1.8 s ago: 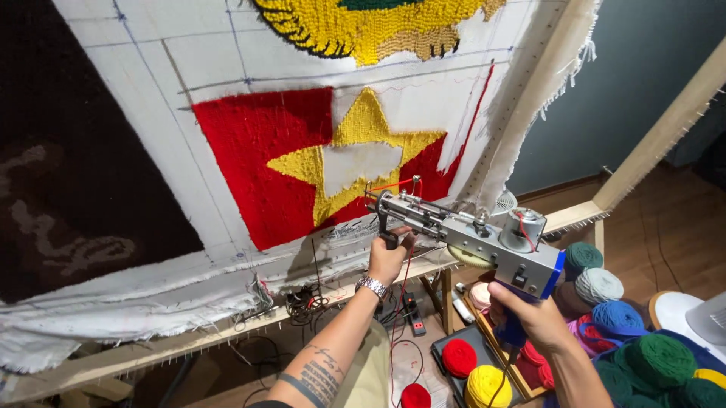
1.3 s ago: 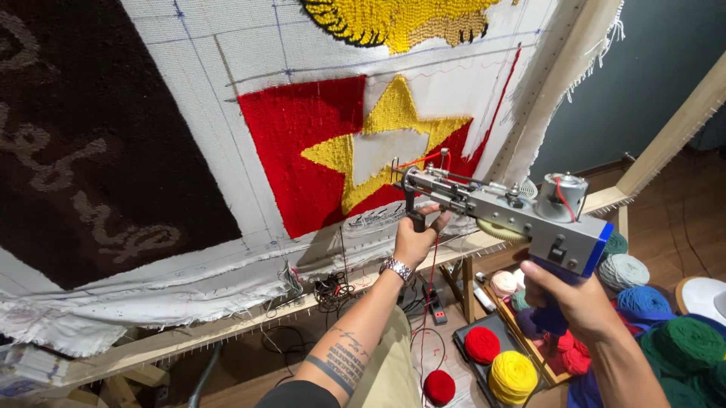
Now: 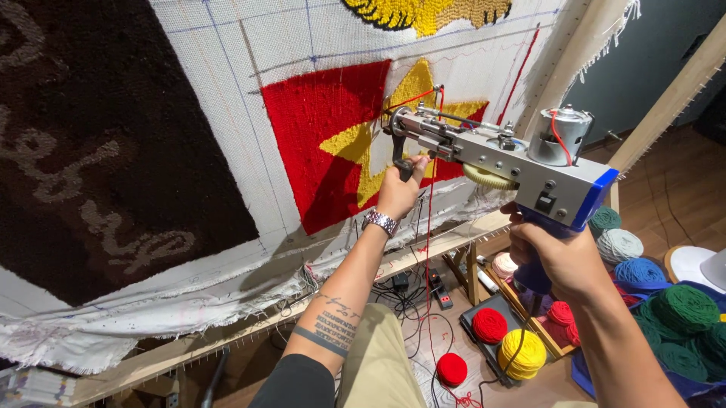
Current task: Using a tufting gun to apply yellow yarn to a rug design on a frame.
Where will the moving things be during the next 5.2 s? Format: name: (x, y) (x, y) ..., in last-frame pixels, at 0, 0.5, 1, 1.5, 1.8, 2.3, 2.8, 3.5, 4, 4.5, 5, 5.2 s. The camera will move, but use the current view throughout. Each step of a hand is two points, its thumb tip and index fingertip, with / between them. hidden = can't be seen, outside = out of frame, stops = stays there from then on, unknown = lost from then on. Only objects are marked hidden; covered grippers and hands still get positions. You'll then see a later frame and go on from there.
silver and blue tufting gun: (510, 165) (529, 174) (536, 182) (539, 185) (536, 183) (533, 184) (538, 183) (545, 186) (545, 180) (546, 175) stops
left hand: (424, 164)/(426, 164) (401, 147)/(394, 150) (379, 123)/(377, 116) (378, 143)/(379, 140) (379, 125)/(378, 119) (385, 133)/(376, 124) (370, 124)/(371, 122) (393, 144)/(395, 139) (386, 123)/(386, 120) (382, 118)/(369, 106) (376, 144)/(374, 145) (373, 136)/(364, 127)
right hand: (519, 229)/(511, 216) (541, 239)/(534, 224) (546, 248)/(542, 230) (550, 247)/(545, 234) (549, 250)/(543, 231) (548, 250)/(542, 232) (552, 250)/(553, 238) (559, 253)/(554, 239) (558, 249)/(552, 234) (562, 246)/(556, 229) stops

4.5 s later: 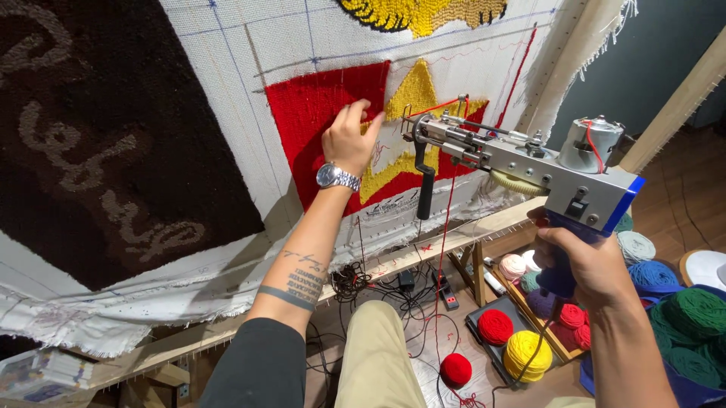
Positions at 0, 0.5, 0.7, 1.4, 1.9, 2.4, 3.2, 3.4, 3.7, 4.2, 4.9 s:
silver and blue tufting gun: (531, 168) (533, 163) (534, 164) (530, 172) (534, 171) (504, 149) (484, 143) (491, 147) (491, 146) (481, 145) (481, 145)
left hand: (379, 114)/(367, 103) (374, 139)/(372, 140) (371, 132)/(362, 123) (372, 153)/(377, 147) (384, 111)/(389, 87) (357, 96)/(381, 63) (365, 94)/(383, 62) (374, 92)/(382, 64) stops
right hand: (544, 235)/(540, 219) (547, 232)/(544, 218) (548, 234)/(542, 220) (545, 241)/(540, 223) (550, 242)/(545, 223) (517, 215)/(516, 203) (499, 206)/(495, 193) (503, 211)/(502, 200) (505, 210)/(501, 196) (493, 209)/(490, 195) (494, 209)/(491, 197)

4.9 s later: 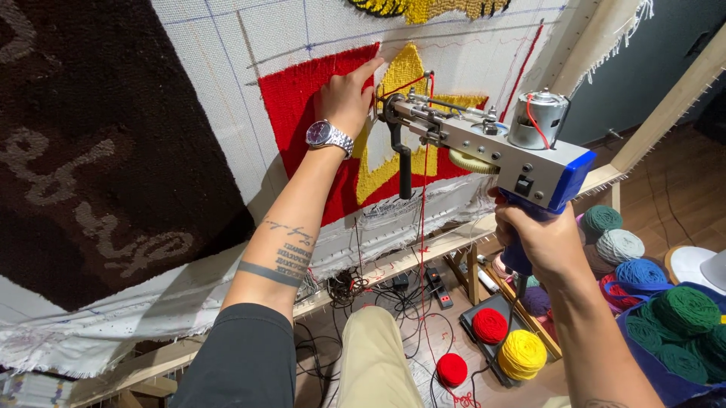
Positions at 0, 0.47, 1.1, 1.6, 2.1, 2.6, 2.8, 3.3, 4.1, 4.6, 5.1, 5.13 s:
silver and blue tufting gun: (488, 145) (482, 144) (466, 148) (483, 162) (468, 157) (450, 154) (455, 144) (448, 154) (450, 154) (441, 148) (442, 144) (442, 142)
left hand: (368, 88)/(379, 57) (365, 90)/(380, 59) (408, 169)/(408, 173) (402, 181)/(404, 193) (390, 176)/(391, 182) (380, 158)/(374, 171) (370, 147)/(355, 159) (358, 135)/(334, 143) (360, 130)/(334, 136) (353, 121)/(327, 126) stops
right hand: (502, 211)/(498, 199) (495, 208)/(492, 195) (474, 208)/(478, 224) (496, 226)/(502, 224) (479, 221)/(483, 219) (454, 218)/(468, 209) (449, 200)/(450, 203) (437, 205)/(439, 208) (459, 182)/(451, 199) (441, 193)/(445, 204) (440, 190)/(439, 194) (440, 190)/(438, 193)

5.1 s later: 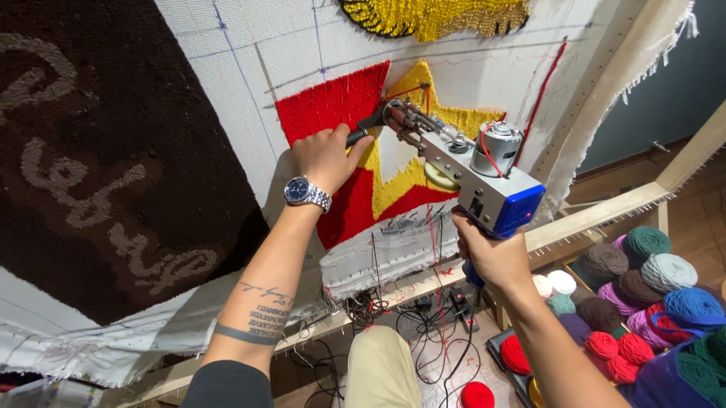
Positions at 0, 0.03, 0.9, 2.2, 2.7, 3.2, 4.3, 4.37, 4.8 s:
silver and blue tufting gun: (462, 169) (462, 166) (463, 169) (474, 167) (469, 162) (467, 153) (475, 143) (473, 144) (473, 132)
left hand: (366, 141)/(342, 145) (366, 141)/(342, 145) (370, 145)/(346, 153) (380, 151)/(360, 166) (376, 147)/(357, 159) (373, 137)/(353, 150) (375, 127)/(353, 141) (374, 127)/(353, 141) (371, 116)/(348, 132)
right hand: (459, 218)/(458, 223) (459, 218)/(457, 222) (459, 221)/(457, 221) (471, 222)/(473, 230) (466, 217)/(468, 224) (464, 207)/(466, 218) (471, 202)/(479, 224) (470, 202)/(478, 225) (469, 195)/(475, 225)

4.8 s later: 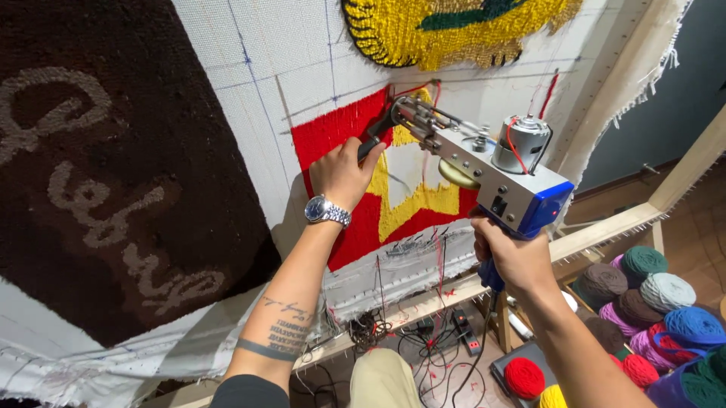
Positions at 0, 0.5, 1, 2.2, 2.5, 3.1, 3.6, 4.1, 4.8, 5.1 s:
silver and blue tufting gun: (479, 163) (480, 159) (482, 158) (585, 179) (604, 180) (561, 209) (542, 208) (528, 199) (492, 192) (475, 192)
left hand: (382, 146)/(359, 160) (382, 140)/(358, 154) (380, 137)/(356, 151) (479, 190)/(487, 196) (489, 195)/(488, 198) (477, 224)/(483, 228) (465, 216)/(471, 221) (456, 212)/(460, 215) (440, 198)/(434, 195) (435, 196)/(430, 194)
right hand: (477, 222)/(484, 250) (478, 214)/(486, 241) (475, 213)/(485, 239) (606, 269)/(589, 236) (628, 274)/(617, 229) (587, 288)/(574, 267) (563, 279)/(561, 272) (548, 267)/(546, 262) (501, 253)/(508, 263) (486, 256)/(498, 248)

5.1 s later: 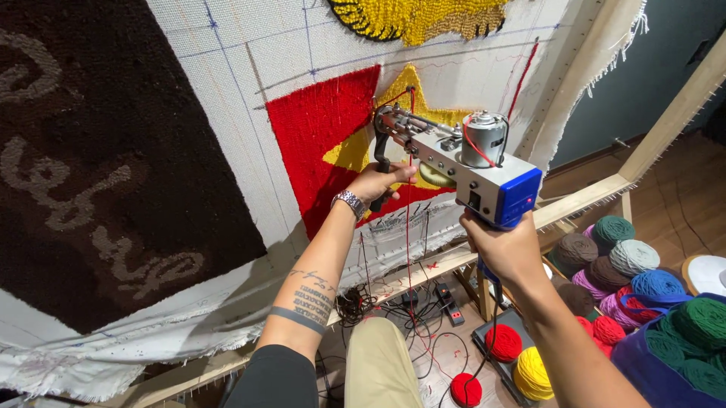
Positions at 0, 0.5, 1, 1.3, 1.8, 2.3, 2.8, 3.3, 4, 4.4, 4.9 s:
silver and blue tufting gun: (454, 161) (444, 166) (433, 164) (442, 164) (444, 157) (445, 152) (445, 145) (447, 137) (448, 130) (450, 126) (456, 119)
left hand: (415, 169)/(411, 167) (394, 167)/(387, 165) (353, 149)/(343, 148) (353, 142)/(340, 142) (352, 138)/(340, 139) (352, 131)/(341, 132) (350, 125)/(339, 126) (348, 118)/(336, 118) (345, 110)/(335, 106) (345, 108)/(335, 106) (347, 98)/(339, 97)
right hand: (465, 222)/(476, 214) (447, 224)/(461, 211) (439, 223)/(449, 219) (435, 214)/(431, 207) (439, 209)/(437, 208) (441, 204)/(437, 204) (440, 200)/(439, 203) (442, 192)/(444, 200) (442, 187)/(446, 207) (445, 183)/(450, 206) (451, 175)/(458, 197)

